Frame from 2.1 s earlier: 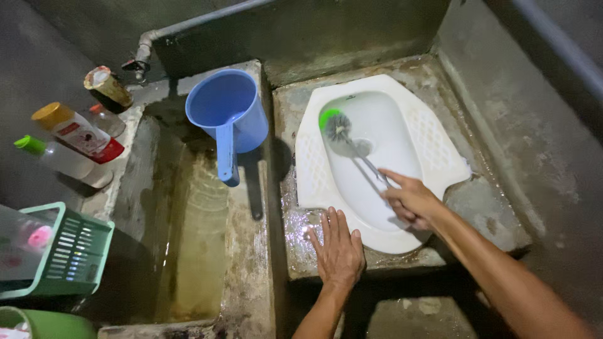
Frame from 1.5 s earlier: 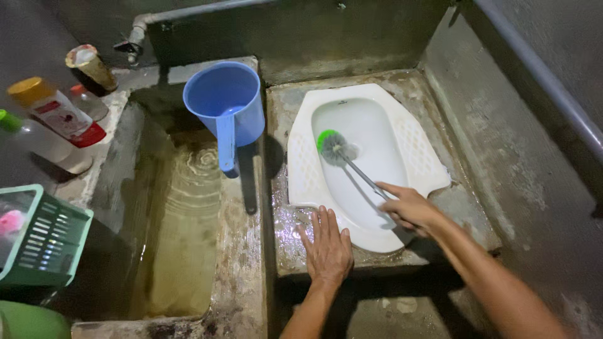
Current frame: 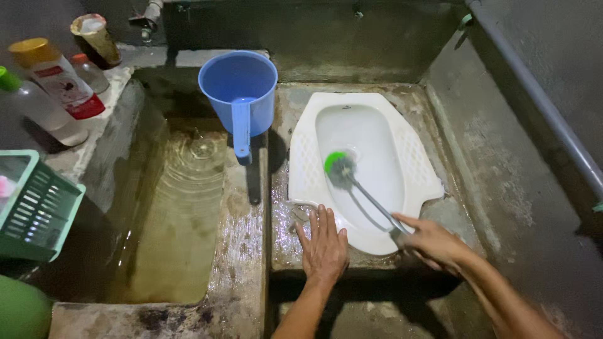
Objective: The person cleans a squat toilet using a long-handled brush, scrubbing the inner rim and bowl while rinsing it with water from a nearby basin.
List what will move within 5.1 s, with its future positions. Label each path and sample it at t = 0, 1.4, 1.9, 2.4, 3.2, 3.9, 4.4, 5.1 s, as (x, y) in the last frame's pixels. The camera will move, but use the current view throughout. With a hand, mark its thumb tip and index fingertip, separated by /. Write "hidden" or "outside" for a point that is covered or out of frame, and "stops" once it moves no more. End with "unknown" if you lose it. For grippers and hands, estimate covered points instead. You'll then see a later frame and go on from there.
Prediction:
grey and green toilet brush: (364, 192) (381, 203) (403, 225) (387, 175) (385, 177) (397, 191) (401, 178) (407, 187)
right hand: (400, 244)/(397, 217) (415, 264)/(405, 230) (418, 263)/(411, 248) (403, 187)/(391, 197) (389, 181)/(382, 197) (405, 193)/(397, 211) (393, 186)/(394, 199) (396, 193)/(403, 207)

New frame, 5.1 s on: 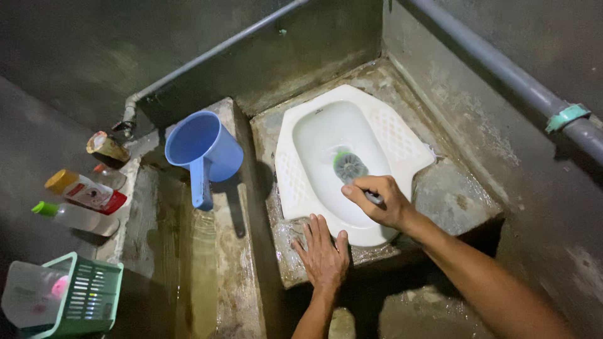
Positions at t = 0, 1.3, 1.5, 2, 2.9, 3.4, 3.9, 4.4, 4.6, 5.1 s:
grey and green toilet brush: (358, 179) (373, 194) (375, 197) (387, 201) (380, 185) (386, 190) (397, 197) (396, 210) (379, 176) (375, 165)
right hand: (347, 189)/(362, 199) (368, 204)/(385, 217) (376, 201)/(389, 217) (399, 212)/(414, 225) (387, 218)/(404, 225) (396, 209)/(405, 220) (410, 212)/(419, 223) (420, 239)/(439, 249) (389, 195)/(392, 199) (379, 190)/(387, 198)

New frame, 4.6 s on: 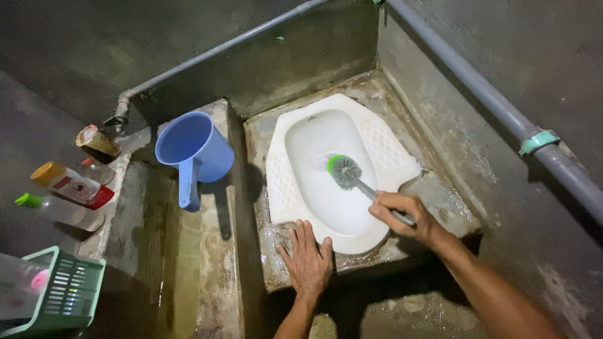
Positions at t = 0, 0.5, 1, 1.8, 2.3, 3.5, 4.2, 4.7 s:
grey and green toilet brush: (365, 188) (361, 177) (357, 193) (351, 188) (356, 190) (363, 194) (367, 212) (363, 198)
right hand: (374, 208)/(376, 212) (364, 203)/(372, 211) (363, 212)/(378, 222) (352, 217)/(368, 226) (362, 219)/(375, 231) (377, 216)/(385, 228) (382, 236)/(385, 247) (381, 219)/(385, 229)

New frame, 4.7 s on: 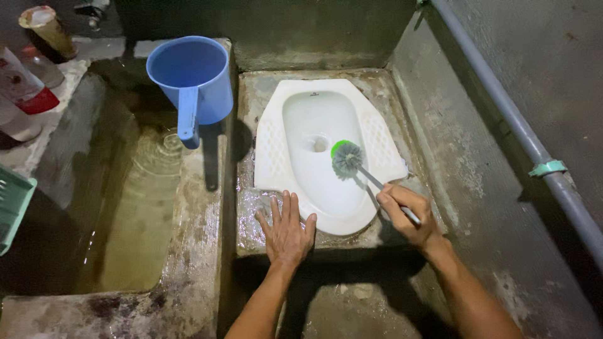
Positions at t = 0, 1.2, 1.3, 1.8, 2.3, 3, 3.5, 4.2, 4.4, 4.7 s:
grey and green toilet brush: (368, 176) (380, 177) (381, 193) (366, 186) (370, 169) (365, 162) (358, 142) (361, 142) (367, 156) (359, 133)
right hand: (383, 200)/(382, 210) (409, 189)/(404, 199) (407, 210)/(404, 223) (361, 228)/(376, 239) (381, 196)/(384, 206) (365, 189)/(370, 194) (351, 170)/(355, 171) (359, 172)/(359, 166) (365, 187)/(367, 181) (357, 163)/(359, 156)

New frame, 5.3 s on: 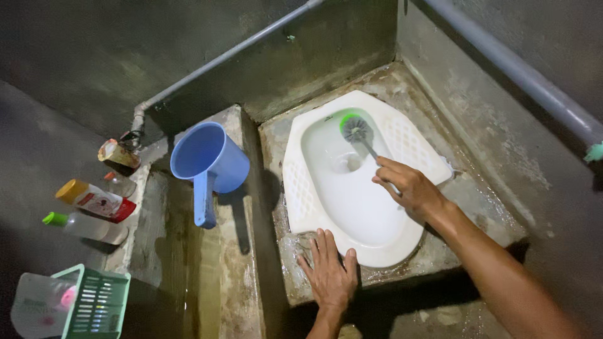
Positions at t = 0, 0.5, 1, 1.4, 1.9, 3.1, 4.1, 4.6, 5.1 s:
grey and green toilet brush: (369, 149) (382, 166) (395, 188) (376, 186) (374, 193) (361, 193) (367, 217) (369, 230) (365, 212)
right hand: (379, 182)/(379, 179) (391, 198)/(392, 189) (406, 198)/(401, 193) (382, 203)/(380, 201) (380, 208)/(381, 211) (370, 199)/(368, 205) (368, 218)/(370, 213) (386, 226)/(381, 240) (394, 202)/(386, 221)

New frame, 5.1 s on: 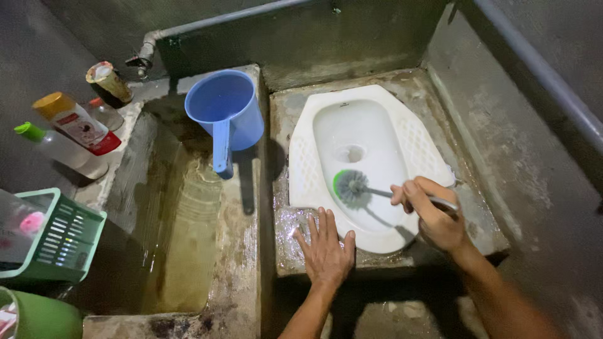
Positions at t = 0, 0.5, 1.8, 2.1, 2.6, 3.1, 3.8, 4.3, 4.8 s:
grey and green toilet brush: (382, 193) (377, 175) (372, 186) (366, 176) (412, 215) (370, 180) (375, 182) (380, 182) (403, 222)
right hand: (415, 188)/(400, 205) (397, 172)/(384, 184) (399, 179)/(388, 199) (382, 176)/(370, 189) (475, 198)/(465, 227) (392, 176)/(383, 191) (400, 182)/(391, 196) (414, 172)/(406, 187) (447, 232)/(437, 241)

